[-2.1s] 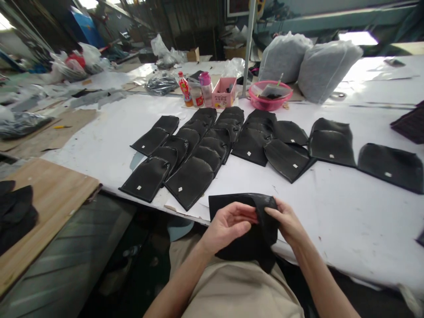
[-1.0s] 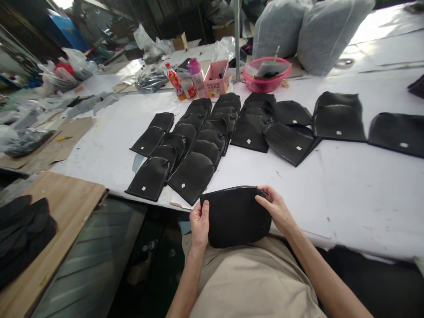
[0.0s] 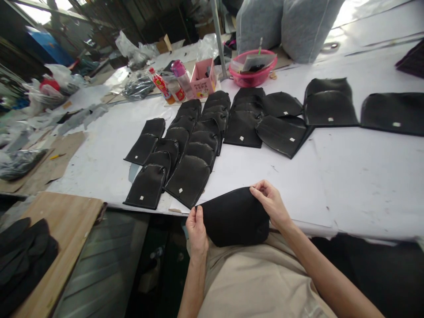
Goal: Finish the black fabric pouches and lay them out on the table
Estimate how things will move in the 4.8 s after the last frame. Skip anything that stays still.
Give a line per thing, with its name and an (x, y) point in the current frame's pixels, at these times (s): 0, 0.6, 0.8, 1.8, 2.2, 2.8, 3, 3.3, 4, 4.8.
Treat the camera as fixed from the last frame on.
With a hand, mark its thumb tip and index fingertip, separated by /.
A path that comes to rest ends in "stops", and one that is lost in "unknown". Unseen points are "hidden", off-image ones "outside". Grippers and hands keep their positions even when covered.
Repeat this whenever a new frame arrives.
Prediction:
black fabric pouch: (233, 217) (234, 218) (236, 218) (239, 221) (239, 220) (236, 227) (236, 229) (236, 227) (234, 231) (244, 231)
left hand: (200, 207)/(203, 208) (201, 208)/(205, 209) (202, 207)/(204, 204) (229, 206)/(227, 215) (228, 207)/(223, 217) (230, 209)/(228, 217) (229, 209)/(228, 217) (227, 210)/(224, 219) (230, 208)/(228, 218) (238, 214)/(235, 220)
right hand: (251, 188)/(256, 192) (251, 189)/(253, 192) (252, 188)/(254, 192) (251, 192)/(253, 195) (248, 196)/(249, 198) (239, 210)/(243, 206) (238, 211)/(245, 204) (237, 212)/(244, 211) (235, 218)/(239, 220) (240, 214)/(238, 206)

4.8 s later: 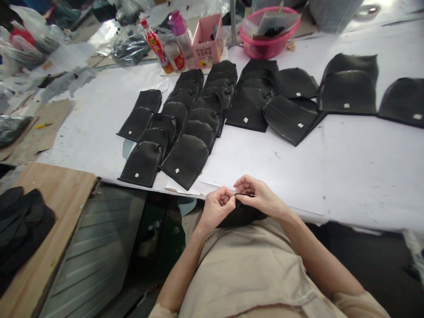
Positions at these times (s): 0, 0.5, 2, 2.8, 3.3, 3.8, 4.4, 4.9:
black fabric pouch: (239, 214) (239, 215) (237, 214) (226, 203) (228, 204) stops
left hand: (235, 198)/(231, 202) (235, 199)/(231, 204) (235, 203)/(233, 202) (208, 192)/(205, 199) stops
right hand: (238, 198)/(236, 189) (240, 199)/(236, 192) (238, 197)/(239, 198) (243, 194)/(248, 196) (242, 191)/(247, 193) (242, 191)/(248, 194) (243, 187)/(249, 192) (244, 187)/(249, 192)

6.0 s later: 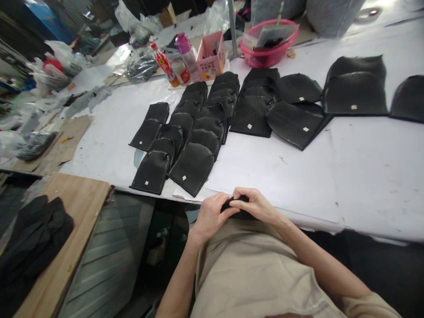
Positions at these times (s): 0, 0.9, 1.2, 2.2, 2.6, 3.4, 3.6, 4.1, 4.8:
black fabric pouch: (238, 212) (238, 218) (235, 218) (239, 219) (239, 219) (241, 221) (241, 223) (238, 223) (237, 219)
left hand: (234, 207)/(229, 206) (236, 205)/(232, 207) (230, 198)/(229, 206) (236, 201)/(233, 204) (237, 203)/(233, 205) (237, 205)/(235, 208) (237, 204)/(233, 208) (236, 201)/(233, 205) (236, 205)/(233, 206)
right hand: (231, 201)/(238, 205) (241, 208)/(246, 202) (240, 204)/(243, 204) (239, 202)/(240, 197) (240, 203)/(238, 198) (241, 204)/(236, 195) (239, 202)/(235, 196) (238, 209)/(238, 206) (239, 201)/(240, 202)

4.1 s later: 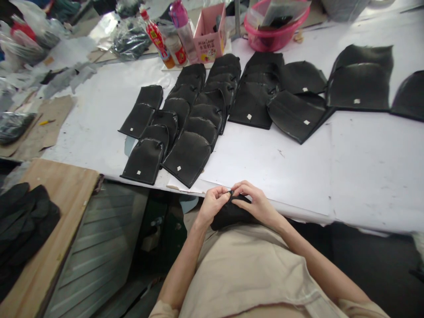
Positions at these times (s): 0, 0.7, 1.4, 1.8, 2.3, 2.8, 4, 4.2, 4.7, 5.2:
left hand: (232, 193)/(230, 197) (233, 197)/(229, 198) (233, 200)/(231, 203) (233, 202)/(231, 206) (234, 201)/(235, 201) (234, 196)/(236, 195) (233, 195)/(228, 204) (226, 193)/(220, 204) (222, 193)/(217, 202) (222, 194)/(217, 203)
right hand: (234, 202)/(235, 198) (235, 194)/(237, 194) (236, 193)/(238, 196) (236, 193)/(239, 196) (239, 194)/(238, 197) (240, 193)/(239, 196) (236, 195)/(238, 196) (237, 199)/(242, 200) (237, 197)/(241, 201) (234, 196)/(238, 201)

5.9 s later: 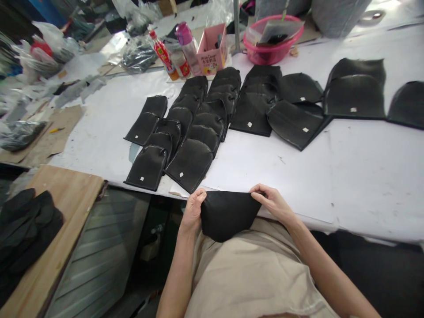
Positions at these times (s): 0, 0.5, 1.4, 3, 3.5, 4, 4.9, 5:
black fabric pouch: (229, 214) (231, 212) (231, 202) hidden hidden hidden hidden hidden
black fabric pouch with white sticker: (296, 124) (296, 124) (296, 124) (296, 124) (296, 124) (292, 128) (243, 189) (239, 190)
black fabric pouch with white sticker: (354, 96) (354, 96) (354, 96) (354, 96) (354, 96) (354, 96) (334, 152) (335, 152)
right hand: (251, 194)/(252, 197) (249, 181)/(250, 191) (257, 172)/(254, 180) (231, 180)/(237, 176) (268, 162)/(268, 162) (291, 147)/(294, 142) (327, 173)/(323, 169) (330, 172)/(325, 169)

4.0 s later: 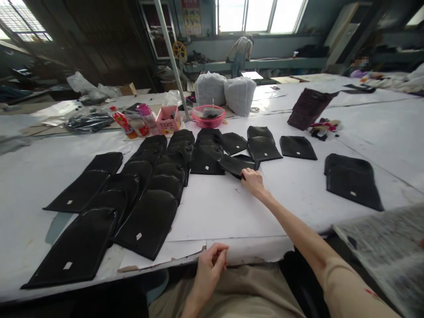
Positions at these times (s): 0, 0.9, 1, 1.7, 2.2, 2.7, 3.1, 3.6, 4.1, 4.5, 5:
black fabric pouch with white sticker: (237, 166) (213, 229) (210, 232) (224, 247) (229, 260) (240, 251) (225, 256) (228, 243) (227, 234) (228, 250) (227, 256)
black fabric pouch with white sticker: (264, 148) (265, 178) stops
left hand: (225, 250)/(228, 250) (207, 239)/(202, 227) (203, 244)/(198, 231) (206, 251)/(207, 235) (206, 238)/(210, 233) (214, 248)/(213, 236) (214, 245)/(212, 238) (208, 260)/(211, 245) (195, 270)/(199, 262) (209, 247)/(212, 239) (186, 245)/(193, 241)
right hand: (239, 180)/(240, 176) (267, 194)/(264, 192) (268, 192)/(266, 192) (238, 217)/(232, 205) (238, 227)/(233, 214) (243, 217)/(240, 207) (235, 232)/(235, 226) (235, 225)/(233, 219) (245, 211)/(242, 204) (230, 230)/(227, 227) (232, 227)/(226, 223)

